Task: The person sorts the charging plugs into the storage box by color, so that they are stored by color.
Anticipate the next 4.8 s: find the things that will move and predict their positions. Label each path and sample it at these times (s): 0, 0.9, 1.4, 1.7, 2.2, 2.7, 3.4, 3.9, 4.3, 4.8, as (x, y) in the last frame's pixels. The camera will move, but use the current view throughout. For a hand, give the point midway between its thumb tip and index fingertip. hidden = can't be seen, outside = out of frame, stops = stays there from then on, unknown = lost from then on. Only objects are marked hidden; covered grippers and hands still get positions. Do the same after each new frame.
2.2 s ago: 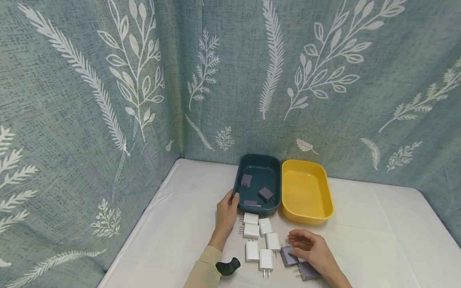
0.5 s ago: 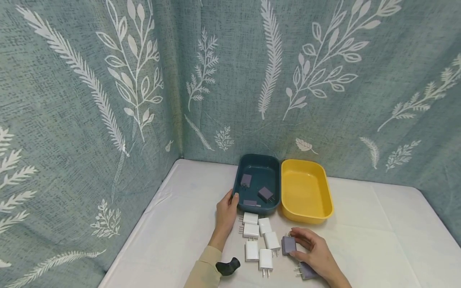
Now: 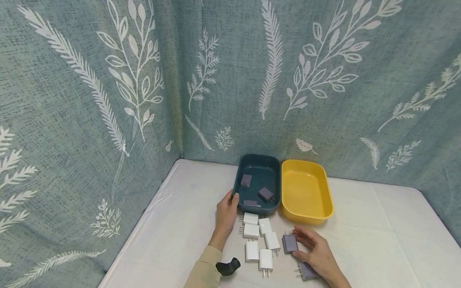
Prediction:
purple charging plug: (290, 243) (288, 245) (290, 240) (290, 237) (289, 235) (287, 233) (282, 229) (280, 225) (279, 223) (276, 218)
right hand: (282, 237) (281, 238) (283, 235) (283, 233) (282, 231) (281, 229) (277, 225) (274, 221) (273, 218) (270, 214)

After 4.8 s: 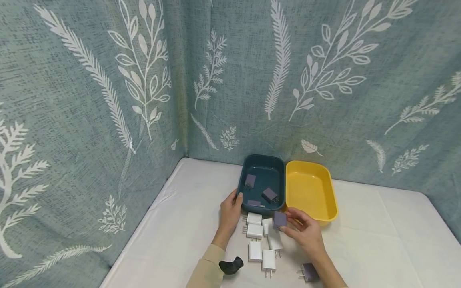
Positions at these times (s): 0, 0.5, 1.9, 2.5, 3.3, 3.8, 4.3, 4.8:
purple charging plug: (279, 219) (277, 214) (269, 203) (267, 199) (263, 191) (260, 190) (258, 186) (256, 185)
right hand: (273, 215) (270, 211) (263, 200) (261, 194) (257, 188) (253, 187) (251, 184) (251, 182)

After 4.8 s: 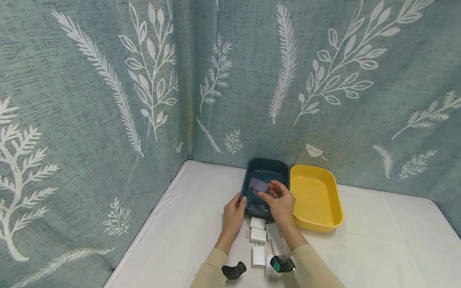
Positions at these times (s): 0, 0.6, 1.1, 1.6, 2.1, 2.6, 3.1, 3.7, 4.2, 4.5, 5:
purple charging plug: (261, 188) (257, 197) stops
right hand: (255, 185) (256, 183) (260, 184) (261, 186) (261, 188) (263, 190) (265, 193) (268, 198) (269, 201) (269, 203) (273, 207)

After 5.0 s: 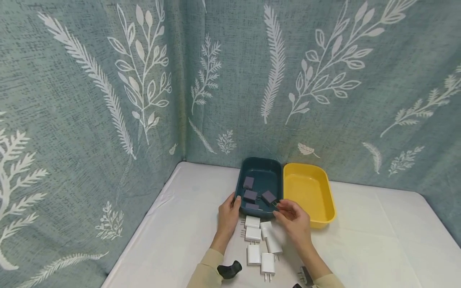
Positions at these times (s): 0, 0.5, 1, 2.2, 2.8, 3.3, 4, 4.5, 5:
right hand: (266, 205) (268, 210) (270, 214) (276, 226) (280, 231) (283, 236) (285, 235) (287, 242) (289, 246)

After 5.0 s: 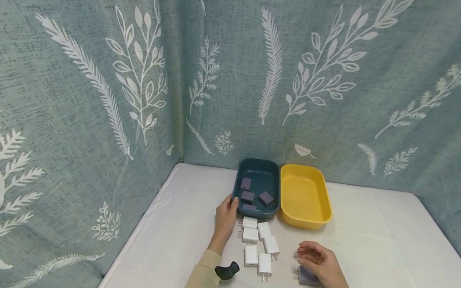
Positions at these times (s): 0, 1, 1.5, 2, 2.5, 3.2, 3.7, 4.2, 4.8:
purple charging plug: (309, 276) (309, 276) (309, 276) (309, 276) (308, 275) (307, 273) (307, 270) (306, 268) (304, 264)
right hand: (286, 246) (288, 258) (291, 260) (295, 261) (297, 261) (296, 262) (296, 261) (295, 259) (293, 256)

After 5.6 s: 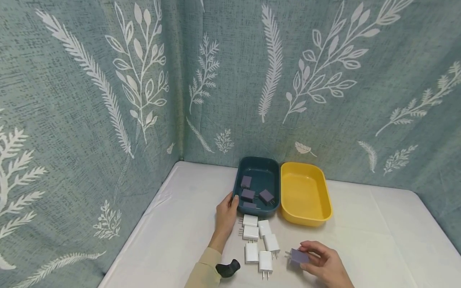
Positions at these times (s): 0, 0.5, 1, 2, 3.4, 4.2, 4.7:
purple charging plug: (299, 257) (294, 251) (291, 246) (285, 237) (278, 228) (276, 221) (275, 215)
right hand: (288, 249) (284, 243) (283, 239) (277, 232) (270, 223) (268, 216) (268, 211)

